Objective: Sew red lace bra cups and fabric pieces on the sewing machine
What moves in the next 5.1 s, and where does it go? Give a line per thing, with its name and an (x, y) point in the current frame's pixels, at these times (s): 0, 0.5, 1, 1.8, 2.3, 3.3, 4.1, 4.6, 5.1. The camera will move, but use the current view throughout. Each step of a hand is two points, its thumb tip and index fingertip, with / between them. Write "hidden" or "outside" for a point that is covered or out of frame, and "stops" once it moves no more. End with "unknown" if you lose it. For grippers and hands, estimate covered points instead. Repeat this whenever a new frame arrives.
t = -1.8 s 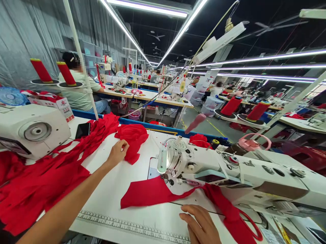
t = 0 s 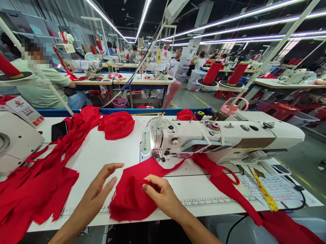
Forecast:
red lace bra cup: (131, 197) (133, 196) (122, 198) (129, 197) (129, 198) (127, 170) (127, 170) (126, 170) (124, 164)
long red fabric bra band: (184, 160) (185, 159) (182, 171) (183, 171) (183, 170) (186, 165) (190, 163) (191, 164) (189, 170)
left hand: (119, 177)/(122, 166) (147, 162)/(145, 166) (141, 169)/(140, 173) (149, 165)/(146, 170) (148, 166)/(146, 168) (151, 165)/(155, 160) (150, 166)/(156, 160) (151, 165)/(156, 160) (148, 163)/(150, 165)
right hand: (142, 184)/(143, 191) (158, 178)/(152, 179) (154, 179)/(149, 174) (155, 178)/(154, 176) (158, 172)/(153, 169) (161, 164)/(162, 167) (171, 157)/(165, 156) (168, 159)/(164, 158) (164, 178)/(162, 172)

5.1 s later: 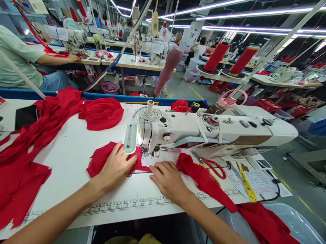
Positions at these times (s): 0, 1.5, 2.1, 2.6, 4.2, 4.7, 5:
red lace bra cup: (106, 160) (116, 163) (116, 161) (115, 160) (114, 151) (116, 148) (117, 148)
long red fabric bra band: (178, 167) (177, 173) (177, 169) (177, 168) (161, 176) (148, 191) (149, 189)
left hand: (134, 159)/(137, 161) (134, 169)/(143, 169) (136, 164)/(144, 160) (138, 163)/(143, 161) (133, 157)/(142, 157) (132, 159)/(142, 161) (131, 160)/(142, 161)
right hand: (152, 174)/(150, 168) (153, 189)/(148, 189) (149, 184)/(146, 180) (150, 185)/(146, 180) (168, 191)/(160, 178) (155, 168)/(144, 166) (154, 172)/(144, 171)

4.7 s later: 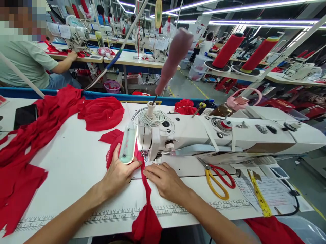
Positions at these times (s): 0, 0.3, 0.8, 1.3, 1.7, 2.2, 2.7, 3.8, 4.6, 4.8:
red lace bra cup: (114, 152) (115, 152) (114, 151) (117, 148) (115, 148) (116, 145) (131, 148) (132, 157) (120, 151) (120, 151)
long red fabric bra band: (148, 200) (148, 198) (144, 196) (145, 201) (144, 198) (146, 201) (146, 198) (148, 202) (107, 191) (119, 196)
left hand: (131, 164)/(141, 166) (130, 165)/(142, 166) (134, 164)/(142, 162) (129, 167)/(142, 166) (135, 164)/(142, 163) (131, 165)/(142, 163) (132, 166)/(143, 165) (140, 206)/(135, 210) (109, 170)/(97, 180) (121, 177)/(119, 181)
right hand: (155, 174)/(144, 172) (154, 179)/(143, 177) (156, 175)/(143, 168) (154, 180)/(142, 176) (156, 178)/(143, 171) (155, 181)/(142, 175) (158, 180)/(142, 175) (160, 166)/(153, 167) (153, 167)/(144, 162) (151, 167)/(141, 163)

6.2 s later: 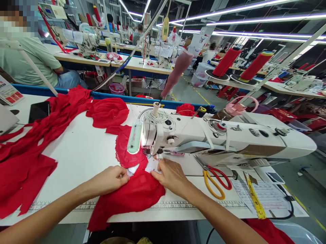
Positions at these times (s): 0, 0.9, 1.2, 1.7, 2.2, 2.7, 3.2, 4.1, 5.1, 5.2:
red lace bra cup: (124, 148) (123, 145) (124, 143) (124, 144) (125, 145) (124, 144) (123, 143) (135, 145) (122, 143) (122, 142)
long red fabric bra band: (132, 193) (134, 199) (137, 198) (140, 198) (140, 198) (142, 197) (123, 195) (120, 185) stops
left hand: (130, 177)/(123, 184) (127, 183)/(136, 178) (128, 182)/(135, 179) (130, 187)/(137, 180) (128, 186)/(137, 177) (131, 182)/(137, 178) (130, 173)/(138, 162) (132, 153)/(137, 153) (133, 158)/(138, 159) (129, 153)/(133, 151)
right hand: (153, 169)/(150, 162) (152, 173)/(141, 170) (154, 171)/(143, 168) (157, 171)/(142, 167) (151, 175)/(140, 173) (160, 170)/(142, 167) (158, 171)/(142, 163) (155, 170)/(142, 165) (157, 169)/(146, 168) (156, 168)/(147, 168)

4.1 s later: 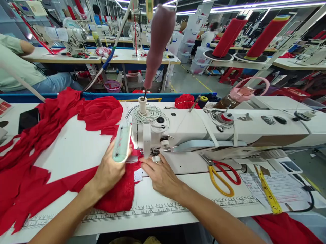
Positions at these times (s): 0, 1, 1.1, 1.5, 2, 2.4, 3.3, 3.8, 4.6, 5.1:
red lace bra cup: (130, 148) (115, 147) stops
long red fabric bra band: (116, 193) (116, 197) (116, 194) (96, 178) (76, 192) (80, 192) (89, 190) (91, 188) stops
left hand: (126, 156)/(134, 155) (129, 162)/(135, 161) (123, 157)/(128, 153) (113, 194)/(121, 188) (118, 172)/(118, 175) (119, 184)/(126, 188) (144, 202)/(140, 169) (145, 195)/(141, 167) (144, 193)/(142, 166) (147, 192)/(142, 167)
right hand: (154, 171)/(140, 167) (156, 171)/(144, 171) (155, 170)/(145, 170) (146, 178)/(144, 182) (131, 181)/(123, 174) (151, 182)/(143, 191) (150, 178)/(144, 176) (150, 176)/(144, 174) (150, 175)/(145, 176) (157, 168)/(143, 162)

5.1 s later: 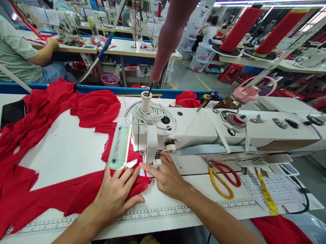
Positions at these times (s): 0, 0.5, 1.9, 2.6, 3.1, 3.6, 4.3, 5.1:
red lace bra cup: (110, 145) (110, 145) (110, 145) (110, 145) hidden hidden (126, 147) (127, 148)
long red fabric bra band: (86, 192) (81, 193) (85, 193) (88, 192) (106, 193) (107, 192) (113, 193) (92, 188)
left hand: (145, 196)/(140, 168) (140, 199)/(137, 170) (138, 194)/(140, 172) (132, 158)/(135, 157) unknown

